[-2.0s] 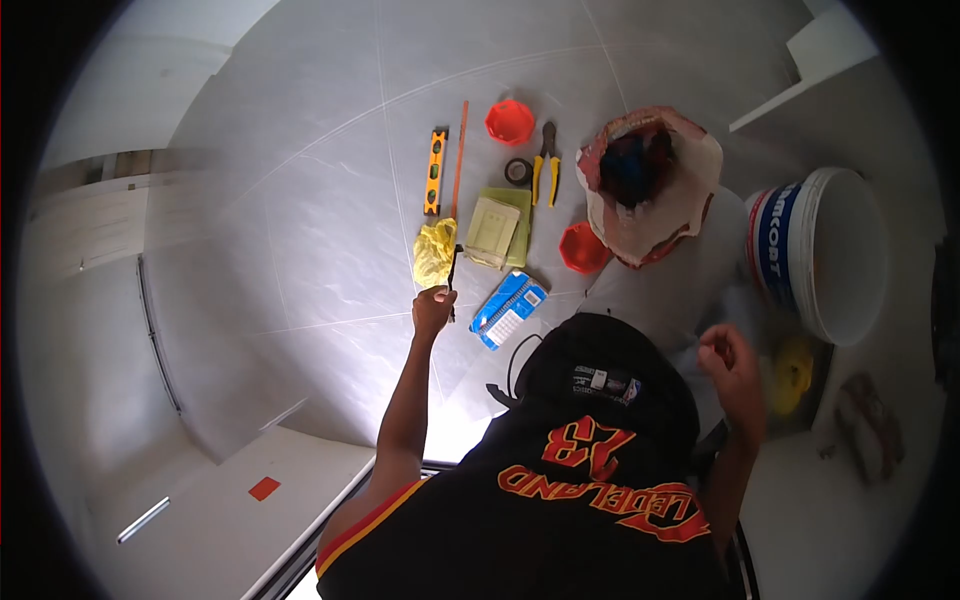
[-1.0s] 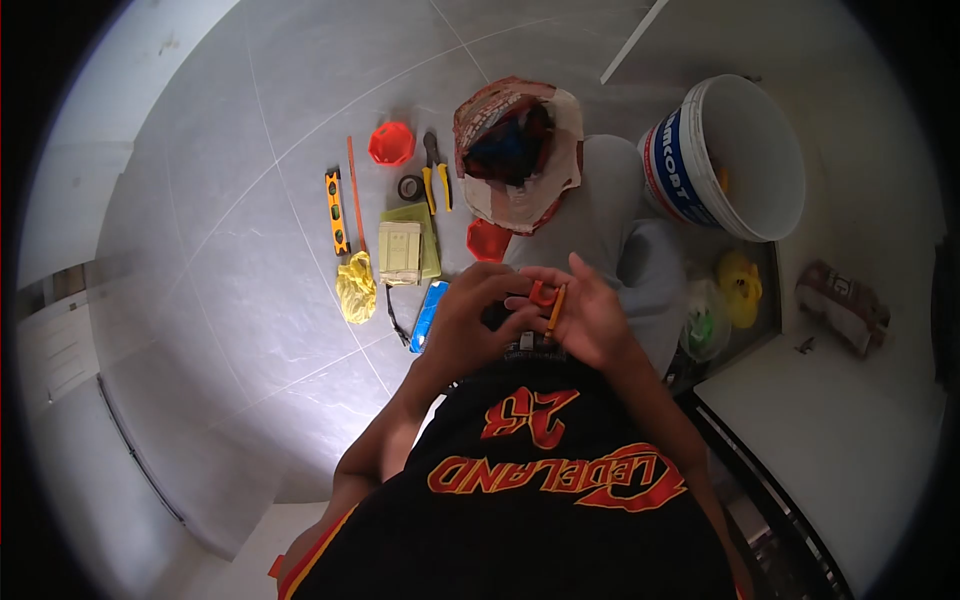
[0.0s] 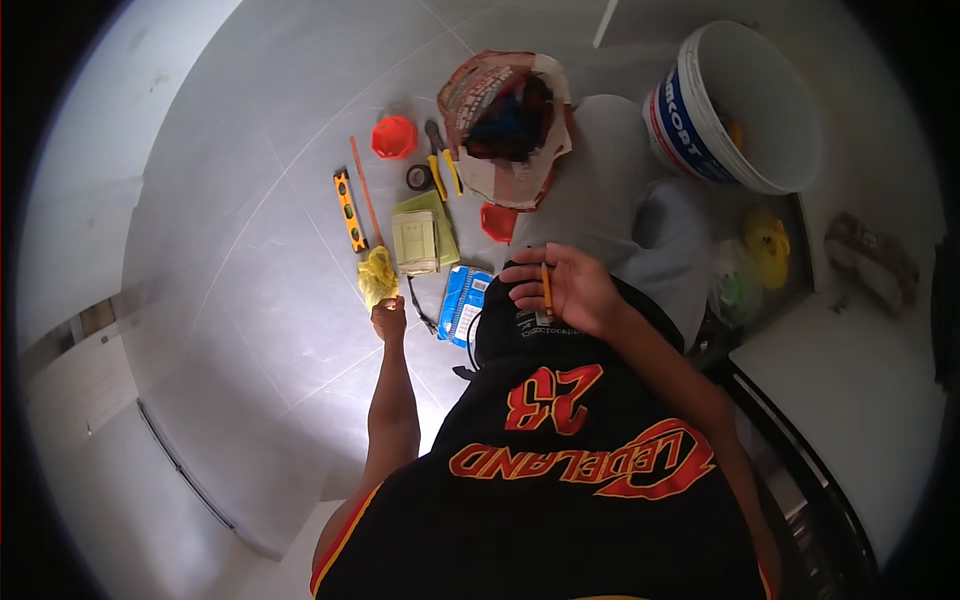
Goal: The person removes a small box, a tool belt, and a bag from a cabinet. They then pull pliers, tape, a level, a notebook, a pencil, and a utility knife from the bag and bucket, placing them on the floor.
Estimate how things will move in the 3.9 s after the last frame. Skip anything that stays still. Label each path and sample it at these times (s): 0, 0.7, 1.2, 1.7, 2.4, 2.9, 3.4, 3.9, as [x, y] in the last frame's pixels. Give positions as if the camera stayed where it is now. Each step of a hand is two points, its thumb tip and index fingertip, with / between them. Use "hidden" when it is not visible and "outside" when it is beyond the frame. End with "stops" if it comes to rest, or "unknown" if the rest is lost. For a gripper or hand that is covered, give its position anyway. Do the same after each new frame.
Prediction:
short orange pencil: [546, 289] [546, 289] [482, 250] [465, 250] stops
black and red work gloves: [504, 126] [504, 126] [504, 126] [504, 126] [497, 121] [493, 118] [474, 145] [306, 284]
left hand: [400, 294]/[395, 298] [453, 247]/[457, 251] [483, 269]/[476, 262] [448, 222]/[444, 216] [527, 108]/[524, 108] [541, 101]/[530, 101] [426, 152]/[419, 151] [295, 271]/[292, 276]
right hand: [551, 242]/[518, 255] [546, 247]/[521, 241] [528, 258]/[518, 221] [637, 241]/[628, 230] [651, 235]/[646, 228] [651, 235]/[647, 229] [628, 214]/[625, 197] [645, 207]/[640, 196]

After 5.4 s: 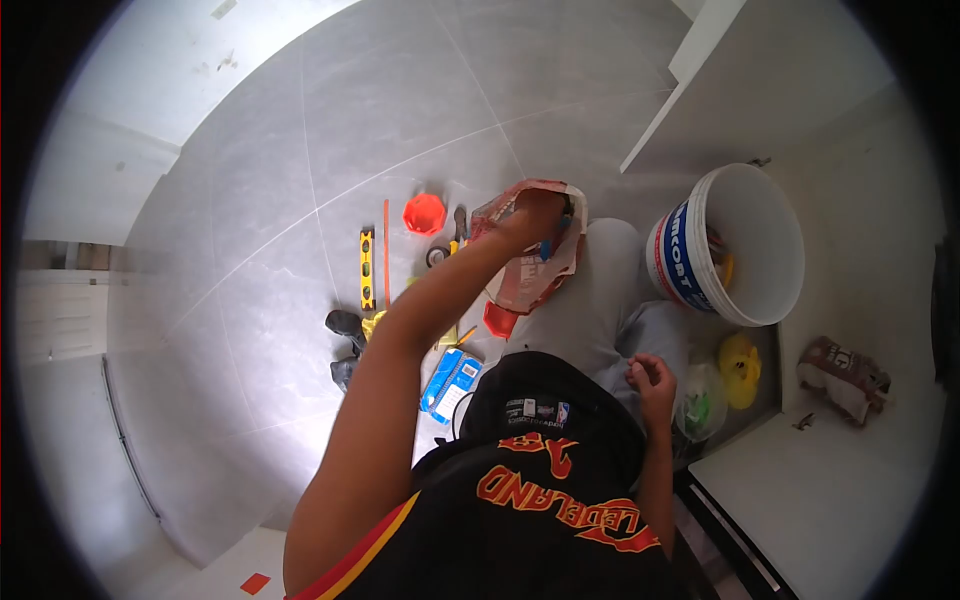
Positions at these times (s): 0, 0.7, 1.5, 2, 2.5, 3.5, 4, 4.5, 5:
crumpled blue plastic: [549, 243] [344, 350] [385, 390] stops
red and white sack: [530, 247] [530, 247] [530, 247] [530, 247] [530, 247] [541, 236] [508, 242] [509, 238] [521, 248]
yellow utility knife: hidden hidden hidden hidden [557, 228] [762, 249] hidden hidden hidden
left hand: [554, 216]/[554, 209] [331, 346]/[328, 349] [553, 235]/[550, 229] [548, 227]/[541, 223] [543, 237]/[536, 235] [545, 237]/[554, 229] [514, 238]/[511, 231] [511, 213]/[500, 208] [528, 199]/[520, 190]
right hand: [637, 362]/[636, 354] [634, 351]/[633, 344] [633, 355]/[633, 347] [630, 362]/[630, 355] [635, 358]/[634, 352] [760, 258]/[760, 256] [712, 272]/[710, 268] [730, 303]/[727, 289] [677, 347]/[675, 333]

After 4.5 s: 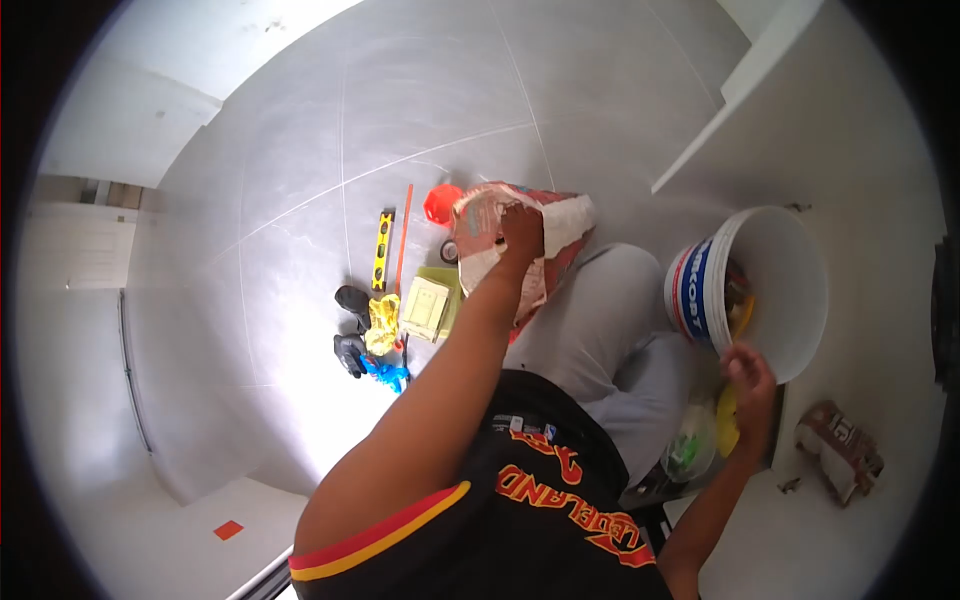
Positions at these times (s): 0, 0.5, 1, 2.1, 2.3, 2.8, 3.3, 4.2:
red and white sack: [522, 244] [530, 260] [530, 260] [530, 260] [530, 260] [530, 260] [530, 260] [544, 248]
thin red plastic strips: hidden hidden hidden [502, 302] [477, 320] [591, 385] [857, 363] hidden
left hand: [532, 218]/[521, 211] [550, 206]/[545, 196] [549, 219]/[553, 206] [548, 255]/[551, 271] [490, 284]/[490, 313] [585, 310]/[607, 360] [647, 415]/[668, 397] [510, 235]/[518, 186]
right hand: [733, 360]/[734, 342] [669, 393]/[671, 377] [633, 365]/[636, 346] [566, 304]/[562, 292] [526, 352]/[529, 337] [578, 453]/[611, 424] [857, 388]/[838, 385] [727, 296]/[735, 289]

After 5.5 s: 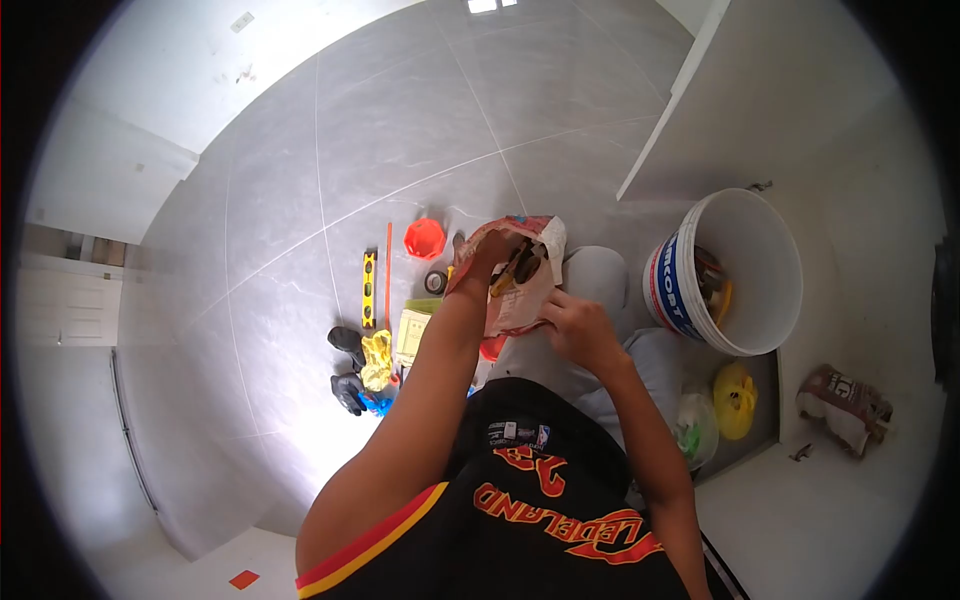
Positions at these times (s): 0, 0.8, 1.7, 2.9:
translucent white plastic bag: hidden [489, 325] [536, 354] [559, 411]
left hand: [514, 248]/[503, 242] [464, 330]/[486, 316] [465, 332]/[478, 313] [502, 378]/[501, 361]
right hand: [551, 321]/[549, 317] [525, 338]/[514, 316] [615, 333]/[627, 306] [636, 399]/[647, 399]

